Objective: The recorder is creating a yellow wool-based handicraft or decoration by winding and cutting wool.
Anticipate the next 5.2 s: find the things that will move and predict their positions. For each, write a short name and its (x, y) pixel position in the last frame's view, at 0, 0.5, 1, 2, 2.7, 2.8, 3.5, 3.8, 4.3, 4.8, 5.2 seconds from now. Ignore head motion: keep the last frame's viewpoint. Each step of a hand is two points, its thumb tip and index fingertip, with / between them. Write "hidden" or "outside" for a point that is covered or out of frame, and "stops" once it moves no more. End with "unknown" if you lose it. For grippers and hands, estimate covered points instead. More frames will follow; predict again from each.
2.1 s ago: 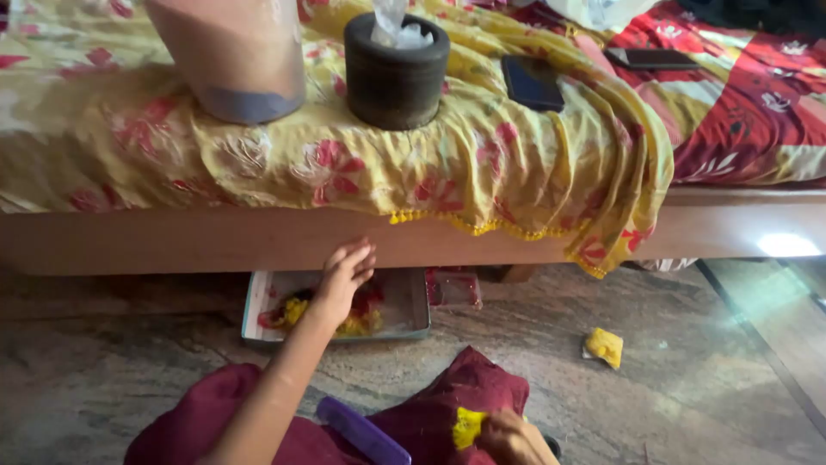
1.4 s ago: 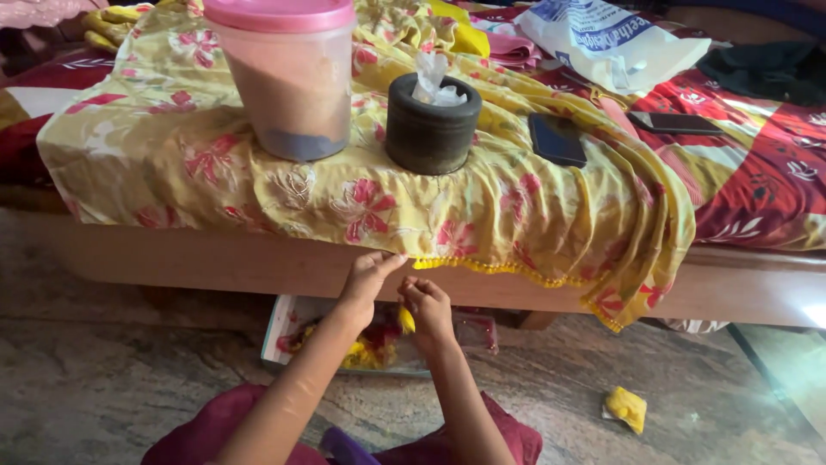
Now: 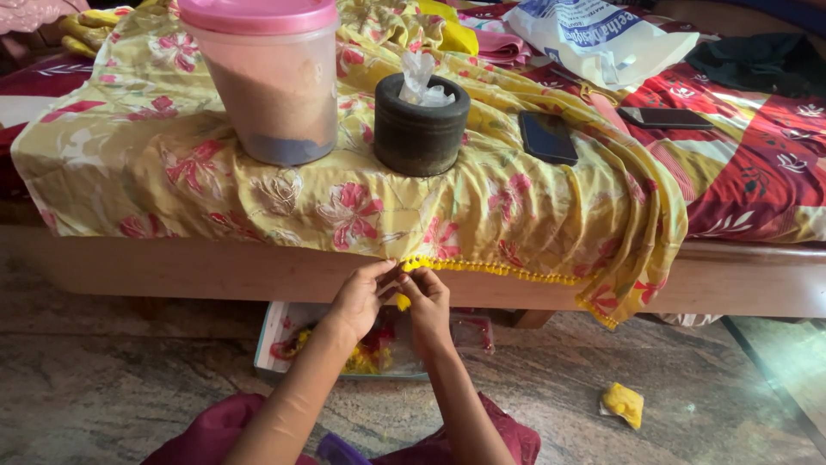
yellow wool tassel: (403, 301) (399, 306) (392, 310) (413, 264) (412, 279) (410, 280) (410, 280) (410, 282) (411, 283) (414, 273) (416, 264)
left hand: (388, 261)/(396, 263) (392, 261)/(398, 264) (394, 258)/(400, 264) (405, 264)/(400, 247) (410, 260)/(419, 259) (407, 262)/(420, 259) (403, 257)/(422, 261) (404, 260)/(424, 258) (414, 259)/(422, 260) (406, 257)/(424, 263) (409, 267)/(410, 252)
right hand: (403, 276)/(402, 278) (402, 274)/(398, 275) (406, 278)/(412, 276) (418, 255)/(419, 247) (422, 228)/(417, 227) (424, 225)/(419, 227) (421, 241)/(417, 234) (440, 227)/(436, 229) (437, 228)/(435, 229) (458, 213)/(454, 217) (460, 216)/(455, 220)

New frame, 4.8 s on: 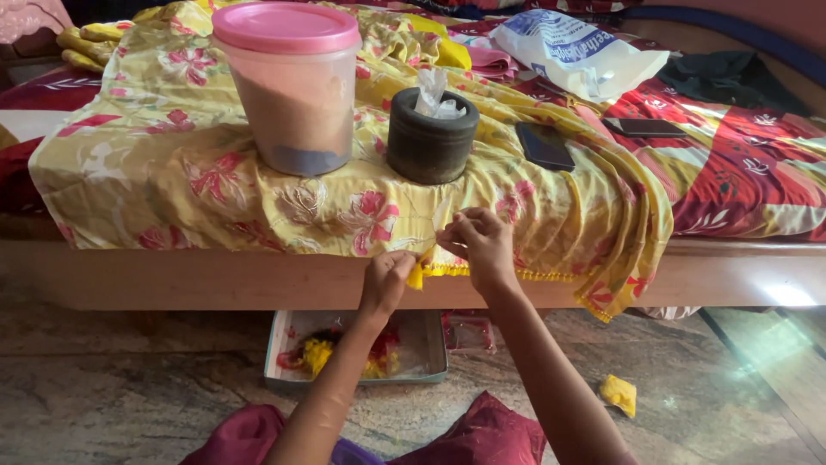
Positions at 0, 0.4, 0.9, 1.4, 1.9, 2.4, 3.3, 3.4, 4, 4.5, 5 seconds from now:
purple comb: (354, 453) (354, 453) (354, 453) (354, 453) (354, 453) (354, 453) (462, 277) (465, 267) (477, 307) (491, 313) (483, 320)
left hand: (410, 257)/(427, 263) (414, 267)/(413, 252) (406, 265)/(395, 266) (405, 273)/(393, 275) (398, 266)/(401, 261) (409, 261)/(414, 270) (408, 264)/(415, 271) (407, 263)/(412, 269) (405, 262)/(412, 268) (413, 269)/(410, 280) (413, 270)/(421, 285)
right hand: (459, 214)/(455, 219) (463, 217)/(458, 221) (408, 311)/(403, 307) (428, 260)/(414, 269) (407, 277)/(397, 276) (402, 342)/(404, 348) (461, 291)/(439, 283) (465, 281)/(446, 267) (479, 315)/(470, 299) (468, 289)/(450, 290) (464, 311)/(449, 311)

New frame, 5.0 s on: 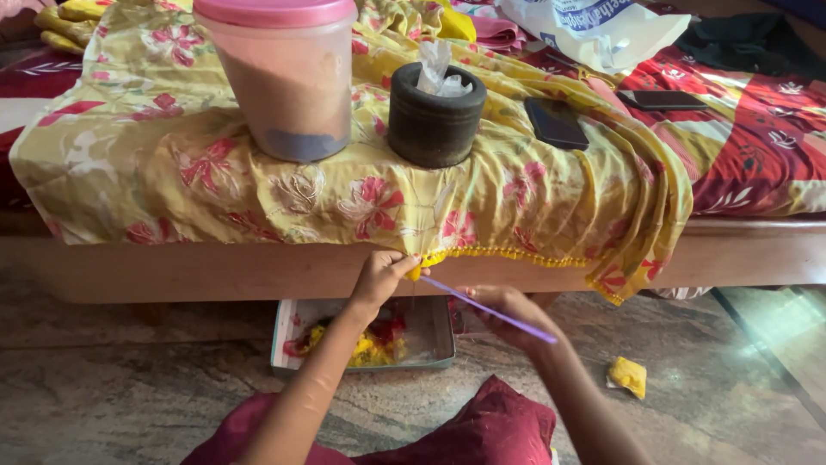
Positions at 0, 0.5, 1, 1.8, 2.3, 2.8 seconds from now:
yellow wool tassel: (414, 271) (419, 264) (424, 263) stops
left hand: (416, 257)/(424, 272) (418, 269)/(420, 271) (411, 273)/(400, 263) (420, 263)/(418, 266) (421, 278)/(408, 255) (424, 265)/(423, 269)
right hand: (469, 298)/(454, 299) (437, 374)/(429, 373) (419, 264)/(412, 271) (416, 277)/(405, 272) (420, 263)/(411, 264) (420, 276)/(407, 278)

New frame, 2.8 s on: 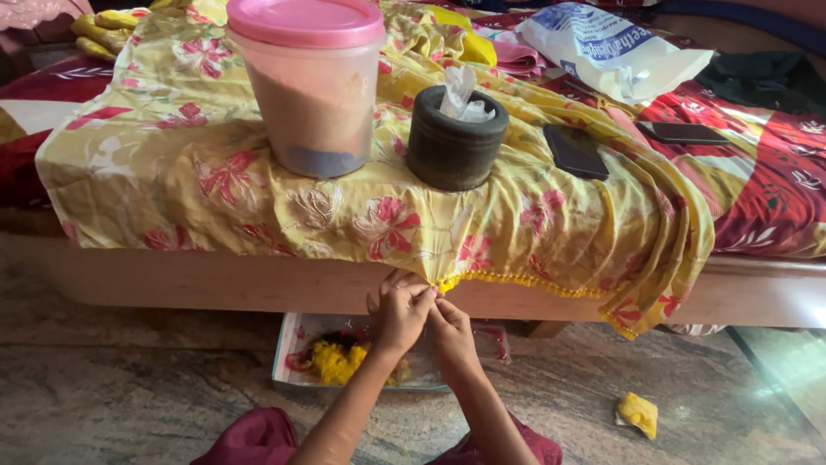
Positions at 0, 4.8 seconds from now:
yellow wool tassel: (439, 288) (422, 280)
left hand: (434, 291)/(433, 295) (417, 285)/(418, 284)

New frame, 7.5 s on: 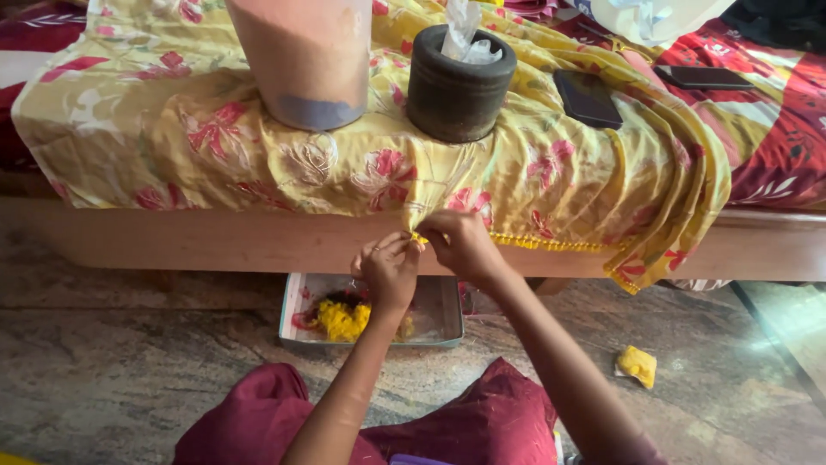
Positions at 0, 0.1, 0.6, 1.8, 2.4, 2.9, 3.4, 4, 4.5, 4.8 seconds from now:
yellow wool tassel: (418, 239) (413, 238) (419, 241) (417, 241) (414, 241) (424, 243) (429, 245) (434, 245) stops
thin gold thread: (419, 222) (420, 225) (428, 247) (427, 248) (428, 250) (429, 251) (433, 255) (435, 270) (440, 279) (430, 272)
left hand: (416, 244)/(415, 244) (414, 244)/(415, 243) (416, 247)/(416, 246) (416, 247)/(418, 246) (413, 248)/(412, 246) (419, 247)/(418, 247) (424, 247)/(425, 250) (430, 252)/(424, 248) (441, 255)/(442, 243) (428, 241)/(428, 237)
right hand: (421, 235)/(417, 229) (425, 239)/(419, 237) (445, 254)/(425, 240) (448, 252)/(435, 245) (408, 226)/(406, 220) (437, 254)/(434, 245) (437, 254)/(435, 249) (443, 244)/(438, 243) stops

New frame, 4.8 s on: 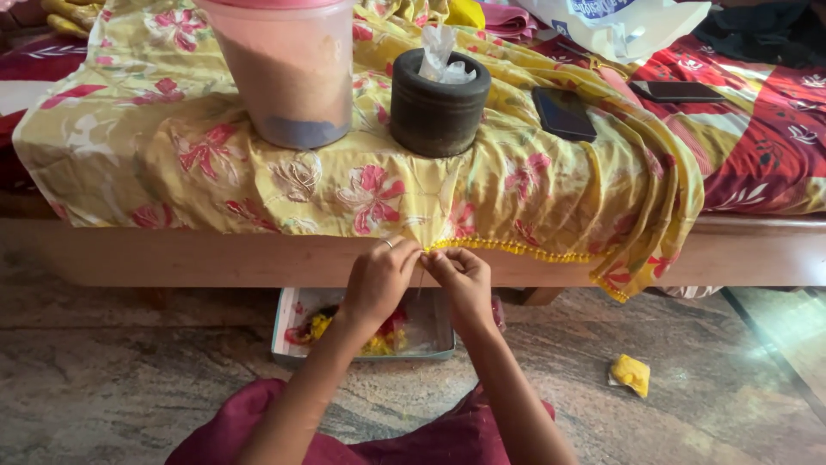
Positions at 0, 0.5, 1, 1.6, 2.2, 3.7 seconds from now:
thin gold thread: (421, 280) (420, 278) (423, 272) (419, 263) hidden (423, 270)

